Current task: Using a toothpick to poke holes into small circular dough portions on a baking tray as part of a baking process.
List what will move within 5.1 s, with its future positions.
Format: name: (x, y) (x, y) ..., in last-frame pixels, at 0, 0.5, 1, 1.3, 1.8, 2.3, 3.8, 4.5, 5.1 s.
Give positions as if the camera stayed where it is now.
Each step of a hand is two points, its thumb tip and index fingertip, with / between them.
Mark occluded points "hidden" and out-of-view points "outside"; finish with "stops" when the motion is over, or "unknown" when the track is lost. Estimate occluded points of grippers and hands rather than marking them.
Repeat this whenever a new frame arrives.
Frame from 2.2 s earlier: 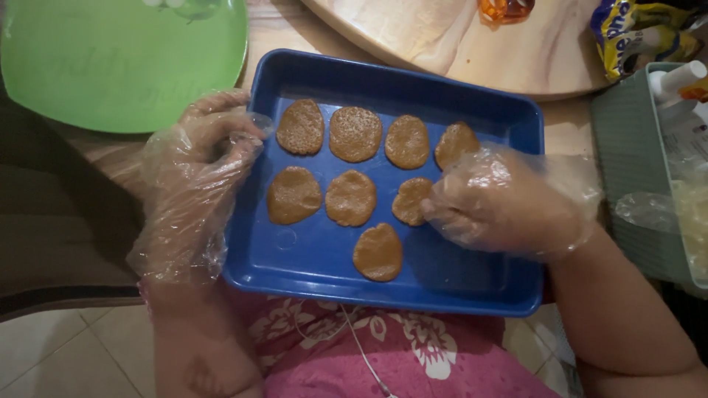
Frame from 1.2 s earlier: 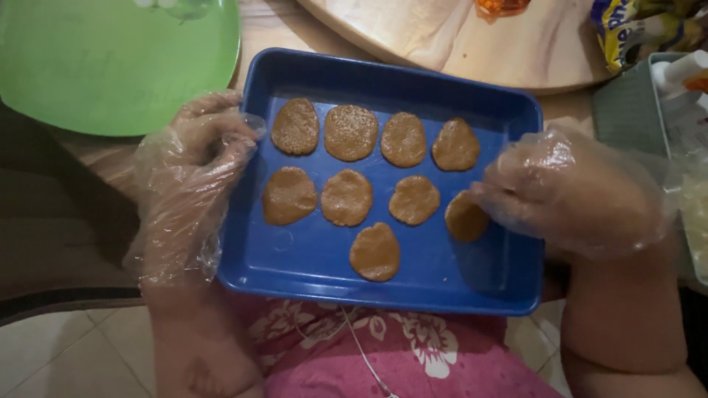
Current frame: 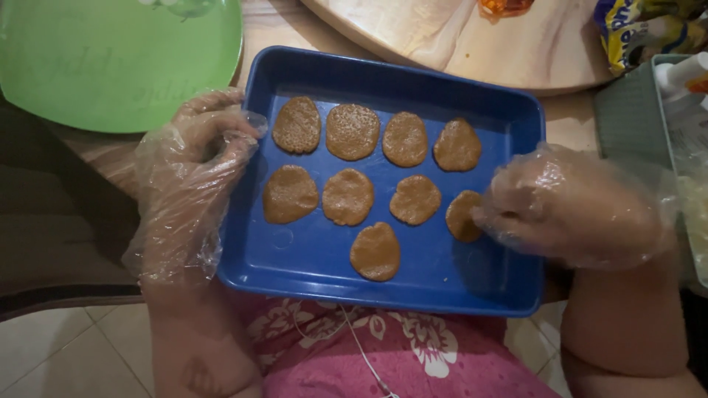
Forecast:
thin wooden toothpick: (471, 220) hidden hidden hidden (451, 181) (414, 241) hidden hidden hidden
left hand: (253, 134)/(258, 135) (246, 137)/(254, 139) (262, 140)/(264, 145) (263, 139)/(259, 140) (260, 139)/(257, 139) (256, 137)/(257, 142) (238, 142)/(252, 148) stops
right hand: (485, 216)/(510, 220) (466, 218)/(464, 230) (466, 182)/(468, 179) (461, 177)/(475, 168) (464, 180)/(475, 163) (424, 220)/(447, 230) (374, 255)/(374, 254) (358, 266)/(374, 264) (363, 270)/(392, 268)

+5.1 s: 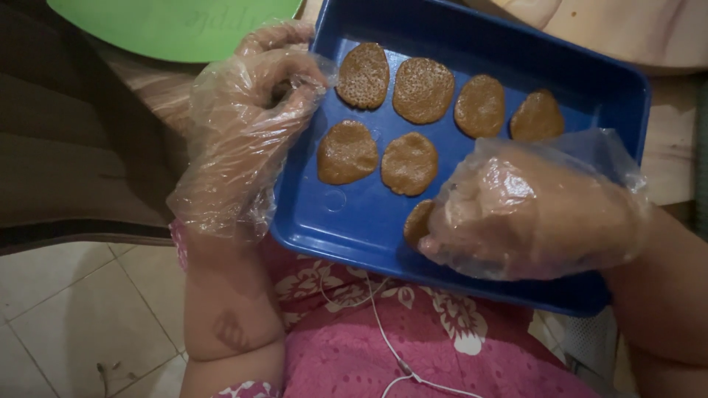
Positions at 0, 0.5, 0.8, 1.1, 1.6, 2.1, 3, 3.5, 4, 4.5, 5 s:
left hand: (313, 88)/(325, 97) (315, 83)/(325, 93) (278, 89)/(297, 48) (322, 113)/(325, 110) (328, 87)/(328, 87) (326, 89)/(325, 93) stops
right hand: (428, 248)/(458, 250) (435, 245)/(428, 243) (421, 228)/(457, 230) (430, 209)/(452, 187) (441, 194)/(459, 180) (430, 183)/(450, 158) (436, 176)/(455, 161) (443, 172)/(454, 172) (438, 183)/(460, 182) (440, 186)/(465, 180) (443, 190)/(464, 182)

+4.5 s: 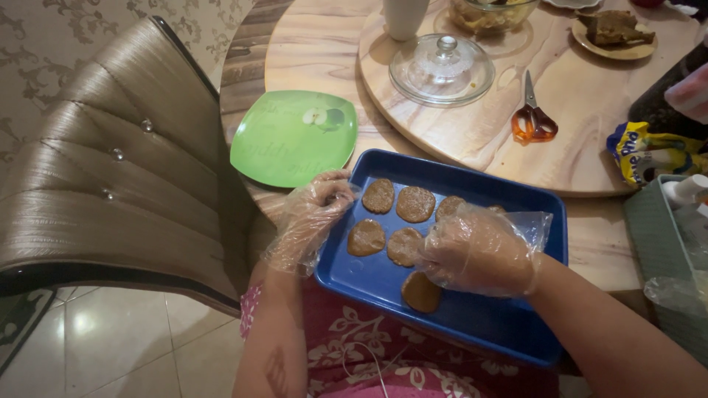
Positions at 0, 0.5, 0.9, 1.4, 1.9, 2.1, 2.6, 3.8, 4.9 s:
thin wooden toothpick: hidden hidden (414, 279) (413, 278) (416, 276) (418, 273) (418, 279) (416, 264) (419, 265)
right hand: (428, 263)/(446, 260) (429, 264)/(444, 260) (416, 272)/(432, 257) (421, 275)/(433, 263) (430, 277)/(434, 258) (432, 275)/(435, 260) (434, 268)/(437, 264) (419, 255)/(445, 263) (423, 254)/(448, 262)

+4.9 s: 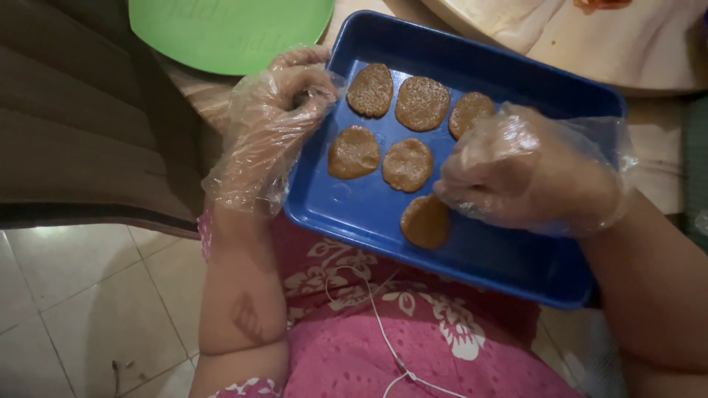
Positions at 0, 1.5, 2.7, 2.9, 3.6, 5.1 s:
thin wooden toothpick: (431, 198) (431, 205) (426, 207) (428, 205) (430, 206) (424, 213)
right hand: (439, 183)/(473, 193) (442, 198)/(460, 201) (436, 206)/(443, 208) (435, 205)/(461, 211) (441, 206)/(456, 204) (433, 214)/(442, 216)

